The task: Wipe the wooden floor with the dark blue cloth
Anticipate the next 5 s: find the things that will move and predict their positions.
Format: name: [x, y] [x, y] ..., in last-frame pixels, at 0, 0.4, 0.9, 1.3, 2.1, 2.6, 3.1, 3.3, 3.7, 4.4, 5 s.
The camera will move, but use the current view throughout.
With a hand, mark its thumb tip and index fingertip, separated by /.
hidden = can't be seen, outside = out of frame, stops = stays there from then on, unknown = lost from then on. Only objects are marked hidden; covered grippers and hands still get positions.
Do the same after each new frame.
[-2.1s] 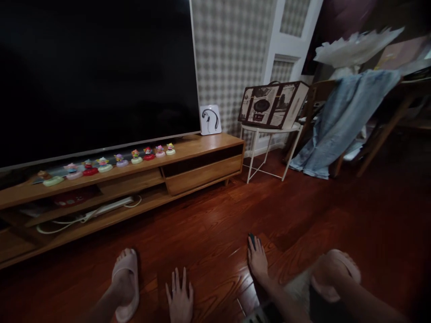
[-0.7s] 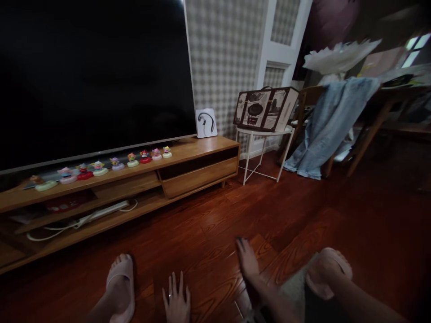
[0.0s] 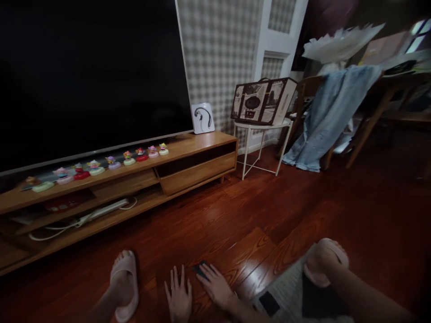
dark blue cloth: [201, 270] [278, 239] [200, 269] [277, 240] [267, 234] [201, 243] [283, 240] [268, 247] [206, 273] [218, 256] [274, 246]
right hand: [207, 282]/[197, 271] [273, 246]/[273, 235] [208, 284]/[197, 273] [268, 243]/[271, 234] [265, 244]/[261, 234] [199, 255]/[198, 243] [275, 244]/[276, 235] [259, 253]/[264, 243] [214, 294]/[203, 278] [219, 277]/[215, 260] [264, 254]/[267, 244]

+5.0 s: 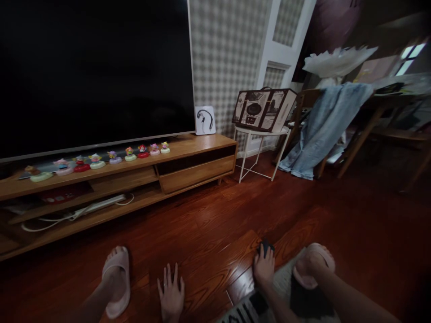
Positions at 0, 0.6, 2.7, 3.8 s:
dark blue cloth: [266, 249] [202, 276] [214, 268] [244, 245]
right hand: [256, 256]/[260, 246] [198, 301]/[195, 279] [204, 297]/[200, 276] [242, 258]/[239, 243]

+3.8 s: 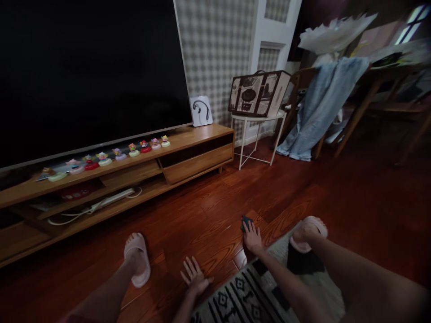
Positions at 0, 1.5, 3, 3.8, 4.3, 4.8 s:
dark blue cloth: [246, 223] [244, 218] [260, 204] [238, 219] [224, 245] [229, 229]
right hand: [246, 234]/[242, 223] [244, 227]/[243, 219] [256, 207]/[259, 202] [238, 231]/[235, 218] [220, 262]/[217, 246] [225, 243]/[221, 228]

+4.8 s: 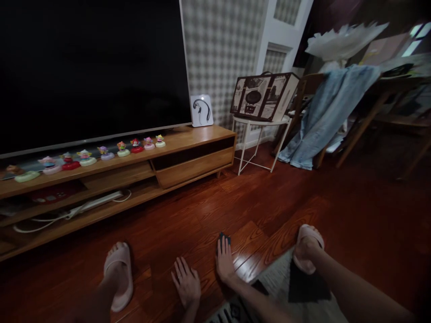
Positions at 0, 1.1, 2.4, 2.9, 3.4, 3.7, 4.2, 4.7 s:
dark blue cloth: [224, 240] [218, 255] [227, 235] [232, 236] [212, 260] [243, 232] [216, 250] [227, 251]
right hand: [220, 257]/[216, 239] [216, 286]/[212, 258] [235, 247]/[226, 229] [232, 248]/[229, 231] [214, 279]/[203, 259] [238, 241]/[234, 225] [223, 269]/[212, 255] [223, 270]/[219, 253]

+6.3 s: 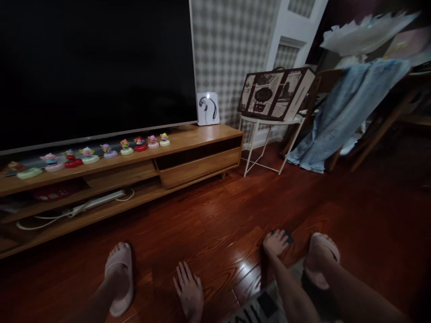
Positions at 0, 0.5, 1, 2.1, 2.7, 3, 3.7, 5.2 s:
dark blue cloth: [285, 237] [196, 231] [294, 238] [274, 236] [242, 228] [258, 237] [270, 233] [253, 232]
right hand: [256, 232]/[260, 226] [196, 247]/[192, 238] [246, 233]/[248, 229] [235, 239]/[238, 234] [240, 236]/[240, 224] [250, 243]/[252, 233] [261, 234]/[265, 227] [251, 244]/[248, 233]

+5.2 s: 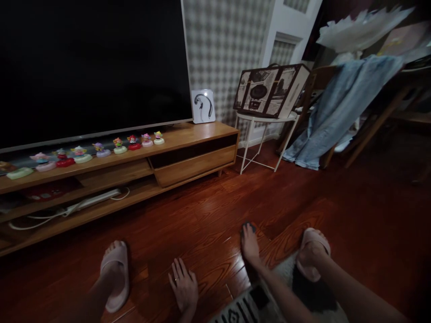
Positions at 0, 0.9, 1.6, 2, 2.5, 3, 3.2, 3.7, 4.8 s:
dark blue cloth: [248, 229] [256, 231] [200, 246] [276, 230] [203, 242] [276, 237] [221, 241] [278, 234] [230, 247]
right hand: [246, 240]/[244, 229] [250, 238]/[250, 230] [203, 260]/[196, 247] [269, 233]/[270, 226] [208, 256]/[201, 245] [248, 237]/[250, 231] [222, 255]/[217, 240] [269, 237]/[270, 230] [228, 252]/[228, 243]

